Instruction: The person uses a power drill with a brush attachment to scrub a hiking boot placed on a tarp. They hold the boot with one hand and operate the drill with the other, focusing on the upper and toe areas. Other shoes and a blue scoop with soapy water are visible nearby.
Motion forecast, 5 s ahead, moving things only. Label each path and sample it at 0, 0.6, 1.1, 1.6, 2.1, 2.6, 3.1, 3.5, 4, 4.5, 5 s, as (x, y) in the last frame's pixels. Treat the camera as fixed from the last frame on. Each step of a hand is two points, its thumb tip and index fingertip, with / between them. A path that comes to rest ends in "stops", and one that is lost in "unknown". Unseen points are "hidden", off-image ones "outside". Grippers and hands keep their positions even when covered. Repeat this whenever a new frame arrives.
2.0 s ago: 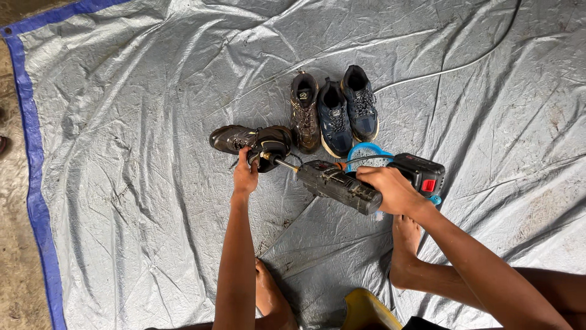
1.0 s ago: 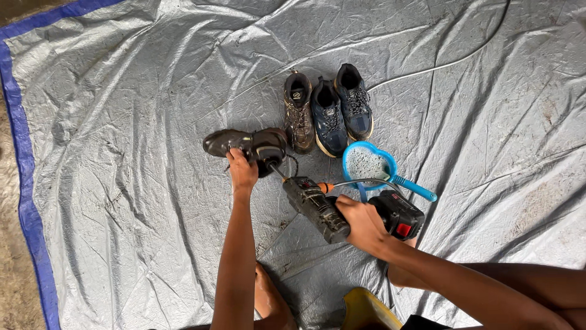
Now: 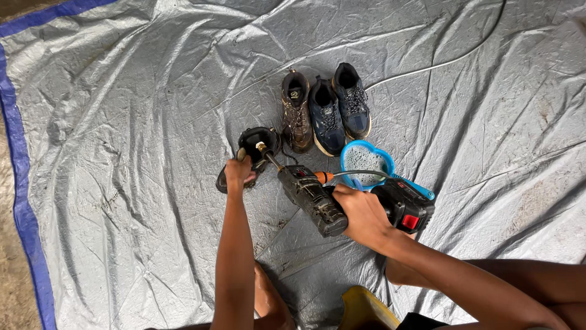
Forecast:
dark brown hiking boot: (248, 158) (255, 155) (251, 150) (251, 149) (244, 137) (242, 134) (247, 143) (246, 141) (248, 144) (248, 149) (263, 143)
black cordless drill-style washer gun: (339, 198) (348, 207) (349, 211) (348, 215) (344, 208) (340, 199) (335, 202) (336, 202) (335, 203) (345, 204) (344, 223)
left hand: (254, 159)/(252, 168) (268, 179)/(257, 173) (259, 171)/(257, 168) (261, 175)/(253, 167) (255, 149)/(248, 149) (253, 146)/(247, 143) (252, 162)/(250, 155) (251, 159)/(247, 152) (261, 162)/(258, 165) (265, 155)/(268, 168) (248, 164)/(245, 149)
right hand: (326, 215)/(341, 211) (339, 221)/(345, 220) (346, 225)/(348, 224) (343, 229)/(345, 228) (341, 224)/(346, 223) (346, 216)/(345, 214) (345, 218)/(337, 212) (343, 215)/(334, 208) (337, 218)/(334, 210) (353, 223)/(346, 215) (368, 239)/(339, 226)

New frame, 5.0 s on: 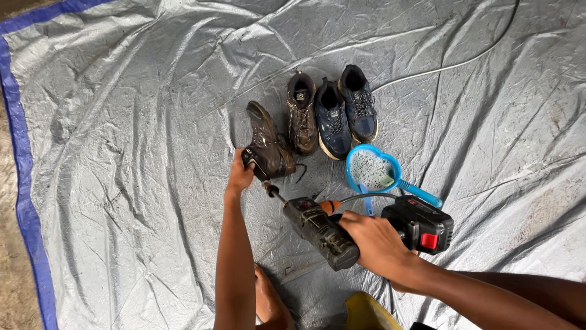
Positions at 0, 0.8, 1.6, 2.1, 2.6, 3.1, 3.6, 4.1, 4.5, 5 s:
dark brown hiking boot: (266, 144) (265, 142) (258, 136) (257, 142) (253, 148) stops
black cordless drill-style washer gun: (350, 228) (352, 221) (350, 219) (354, 213) (359, 213) (356, 212) (351, 214) (346, 215) (343, 219) (350, 216)
left hand: (251, 165)/(249, 150) (258, 171)/(238, 156) (249, 162)/(258, 147) (244, 164)/(240, 162) (232, 166)/(231, 162) (237, 174)/(237, 172) (257, 170)/(248, 157) (249, 163)/(248, 158) stops
right hand: (375, 246)/(345, 232) (349, 238)/(352, 237) (353, 234)/(350, 233) (356, 226)/(355, 227) (357, 225)/(360, 227) (356, 224)/(356, 224) (347, 228)/(354, 227) (349, 225)/(351, 226) (349, 228)/(345, 229) (353, 225)/(349, 226)

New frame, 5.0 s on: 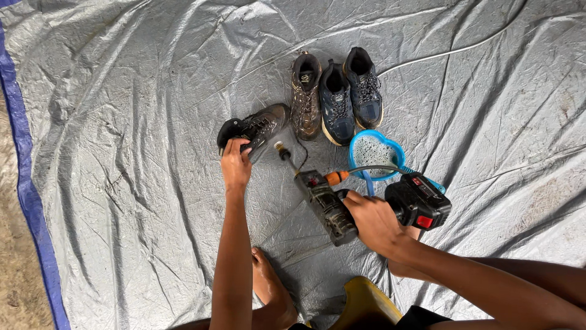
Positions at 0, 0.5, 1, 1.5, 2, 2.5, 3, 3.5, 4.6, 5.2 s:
dark brown hiking boot: (253, 131) (262, 142) (254, 132) (252, 131) (256, 144) (258, 135) stops
black cordless drill-style washer gun: (353, 204) (359, 201) (345, 207) (348, 201) (349, 199) (344, 198) (344, 209) (341, 211) (334, 219) (332, 220)
left hand: (249, 148)/(248, 144) (242, 138)/(238, 132) (250, 151)/(255, 127) (254, 142)/(256, 144) (258, 111)/(260, 112) (265, 137)/(268, 132) (249, 145)/(246, 129) (235, 156)/(247, 137) (251, 155)/(248, 140) (246, 154)/(248, 139)
right hand: (355, 213)/(351, 214) (368, 215)/(355, 208) (357, 226)/(347, 216) (338, 219)/(350, 210) (340, 213)/(350, 211) (344, 213)/(342, 208) (344, 226)/(348, 222) (339, 226)/(344, 224) (338, 229)/(334, 231) (334, 232)/(334, 233)

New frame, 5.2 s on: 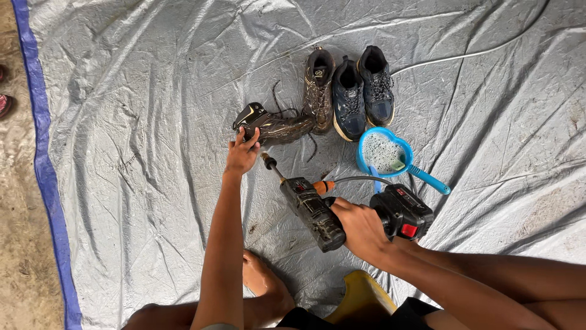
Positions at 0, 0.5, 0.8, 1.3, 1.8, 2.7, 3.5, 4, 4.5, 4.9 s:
dark brown hiking boot: (270, 127) (271, 127) (272, 125) (269, 133) (260, 126) (252, 119) stops
black cordless drill-style washer gun: (339, 211) (342, 211) (353, 200) (357, 200) (353, 201) (355, 199) (362, 194) (368, 188) (369, 186) (361, 194)
left hand: (257, 143)/(259, 129) (264, 145)/(260, 129) (265, 134)/(262, 112) (281, 143)/(278, 129) (274, 132)/(270, 120) (263, 130)/(272, 109) (263, 135)/(274, 115) stops
right hand: (339, 222)/(339, 223) (340, 221)/(340, 223) (351, 216)/(353, 214) (353, 212)/(354, 212) (350, 215)/(351, 213) (352, 212)/(356, 212) (359, 208)/(359, 206) (362, 197)/(364, 196) (356, 194)/(367, 194) (357, 207)/(361, 204)

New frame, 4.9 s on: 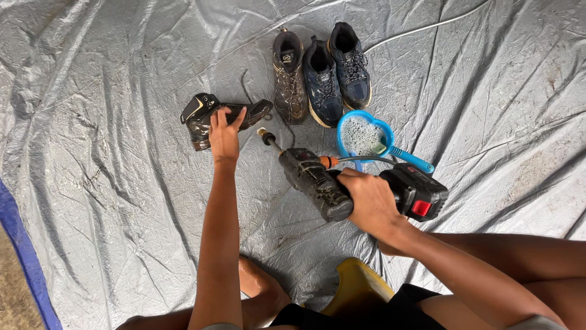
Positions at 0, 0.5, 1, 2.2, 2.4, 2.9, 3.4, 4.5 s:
right hand: (341, 200)/(345, 196) (342, 198)/(347, 195) (344, 199)/(345, 198) (342, 186)/(349, 191) (340, 189)/(351, 190) (337, 193)/(350, 194) (334, 190)/(345, 190) (337, 196)/(342, 196)

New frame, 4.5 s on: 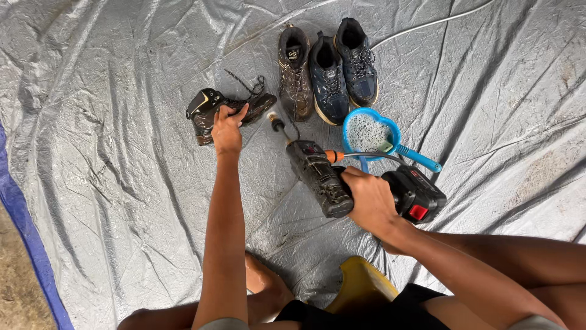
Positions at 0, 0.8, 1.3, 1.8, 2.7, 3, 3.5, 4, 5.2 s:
black cordless drill-style washer gun: (347, 182) (324, 202) (317, 207) (317, 204) (338, 199) (344, 192) (337, 197) (347, 189) (333, 184)
right hand: (342, 194)/(347, 194) (326, 217)/(329, 214) (318, 215)/(318, 214) (315, 219)/(322, 216) (335, 211)/(342, 212) (339, 203)/(346, 206) (335, 208)/(340, 210) (342, 200)/(347, 200) (337, 196)/(336, 195)

